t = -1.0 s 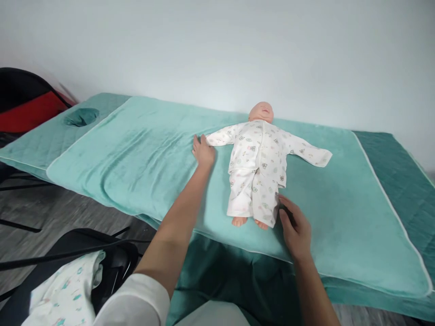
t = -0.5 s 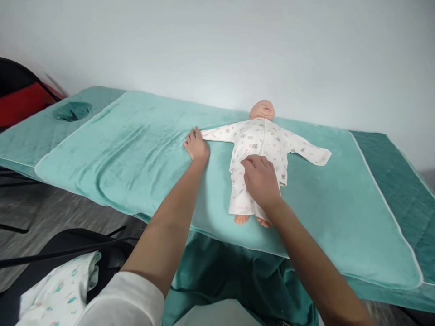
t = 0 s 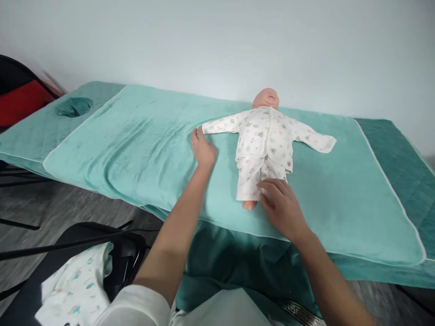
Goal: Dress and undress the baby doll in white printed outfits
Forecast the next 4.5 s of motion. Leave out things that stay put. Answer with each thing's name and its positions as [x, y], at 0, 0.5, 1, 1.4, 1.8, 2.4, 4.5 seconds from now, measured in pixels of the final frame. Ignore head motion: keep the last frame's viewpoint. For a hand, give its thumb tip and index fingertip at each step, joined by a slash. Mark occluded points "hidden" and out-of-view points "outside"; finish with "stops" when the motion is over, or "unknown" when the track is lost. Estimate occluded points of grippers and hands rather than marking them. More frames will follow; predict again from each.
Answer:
white printed baby pants: [259, 178] [262, 180] [262, 185] [261, 184] [263, 185] [265, 185] [271, 194]
white baby romper with teal prints: [78, 286] [78, 286] [78, 286] [78, 286] [78, 286] [78, 286] [100, 206]
left hand: [206, 147]/[202, 129] [239, 205]/[240, 197] [232, 207]/[234, 206] [226, 206]/[231, 204] [225, 208]/[232, 205] [225, 208]/[232, 206] [123, 216]/[110, 214]
right hand: [263, 194]/[257, 188] [258, 202]/[255, 201] [264, 212]/[260, 209] [278, 207]/[278, 201] [286, 213]/[285, 212] [277, 208]/[275, 204] [226, 230]/[228, 183]

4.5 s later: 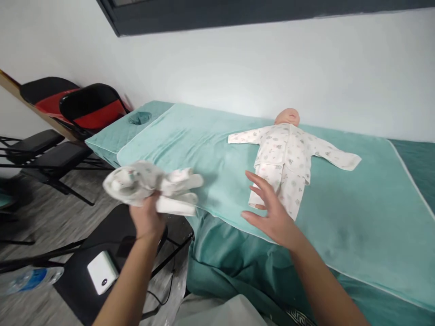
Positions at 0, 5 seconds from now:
white baby romper with teal prints: [150, 187] [384, 211]
right hand: [242, 211]/[247, 175] [321, 203]/[326, 192]

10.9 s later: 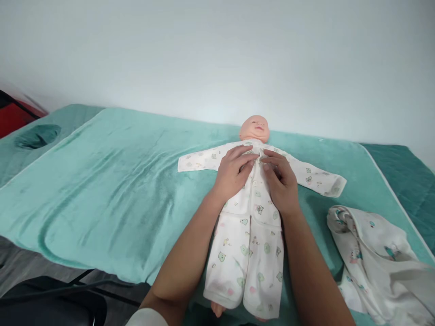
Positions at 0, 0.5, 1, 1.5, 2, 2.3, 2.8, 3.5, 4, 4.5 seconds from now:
white printed baby shirt: [253, 179] [253, 180] [254, 180] [253, 181] [254, 180] [254, 181] [254, 181] [255, 173] [251, 171] [255, 169]
left hand: [252, 161]/[260, 158] [248, 165]/[264, 162] [252, 171]/[259, 172] [254, 184]/[255, 186] [254, 184]/[252, 186] [246, 183]/[250, 185] [257, 184]/[258, 182] [203, 147]/[200, 146] [230, 151]/[228, 147] [212, 147]/[211, 149]
right hand: [266, 167]/[262, 162] [268, 168]/[263, 160] [276, 163]/[271, 168] [263, 171]/[258, 186] [264, 172]/[256, 184] [261, 174]/[254, 185] [255, 177]/[259, 182] [312, 161]/[312, 165] [277, 161]/[277, 152] [295, 153]/[287, 150]

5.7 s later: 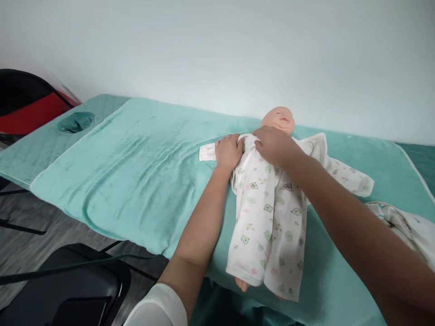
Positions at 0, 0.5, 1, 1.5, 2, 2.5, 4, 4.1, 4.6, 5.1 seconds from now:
baby doll: [274, 184] [271, 183] [282, 187] [291, 190] [280, 189] [276, 187] [263, 183] [261, 181] [264, 181] [265, 182]
white printed baby shirt: [277, 164] [275, 164] [269, 167] [263, 168] [280, 168] [280, 168] [308, 178] [308, 177] [312, 179] [311, 180]
left hand: [242, 139]/[242, 137] [238, 138]/[239, 145] [230, 137]/[233, 144] [224, 145]/[223, 136] [241, 152]/[240, 141] [232, 149]/[233, 145] [305, 151]/[304, 150] [302, 150]/[303, 148] [317, 152]/[311, 151] [320, 144]/[312, 143]
right hand: [260, 141]/[254, 141] [244, 149]/[244, 149] [256, 147]/[257, 143] [266, 144]/[267, 138] [251, 149]/[250, 141] [308, 146]/[299, 142] [327, 164]/[322, 153] [328, 164]/[323, 153] [331, 162]/[326, 155] [343, 164]/[338, 157]

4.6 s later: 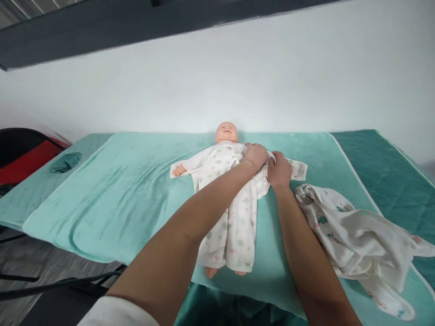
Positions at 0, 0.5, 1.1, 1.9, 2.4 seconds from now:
white printed baby shirt: [261, 176] [261, 176] [261, 175] [247, 172] [247, 172]
left hand: [261, 153]/[261, 152] [255, 147]/[255, 147] [252, 151]/[255, 147] [203, 161]/[206, 156] [207, 162]/[207, 158]
right hand: [273, 159]/[271, 153] [282, 159]/[280, 154] [284, 162]/[287, 151] [236, 158]/[237, 151] [226, 157]/[233, 152]

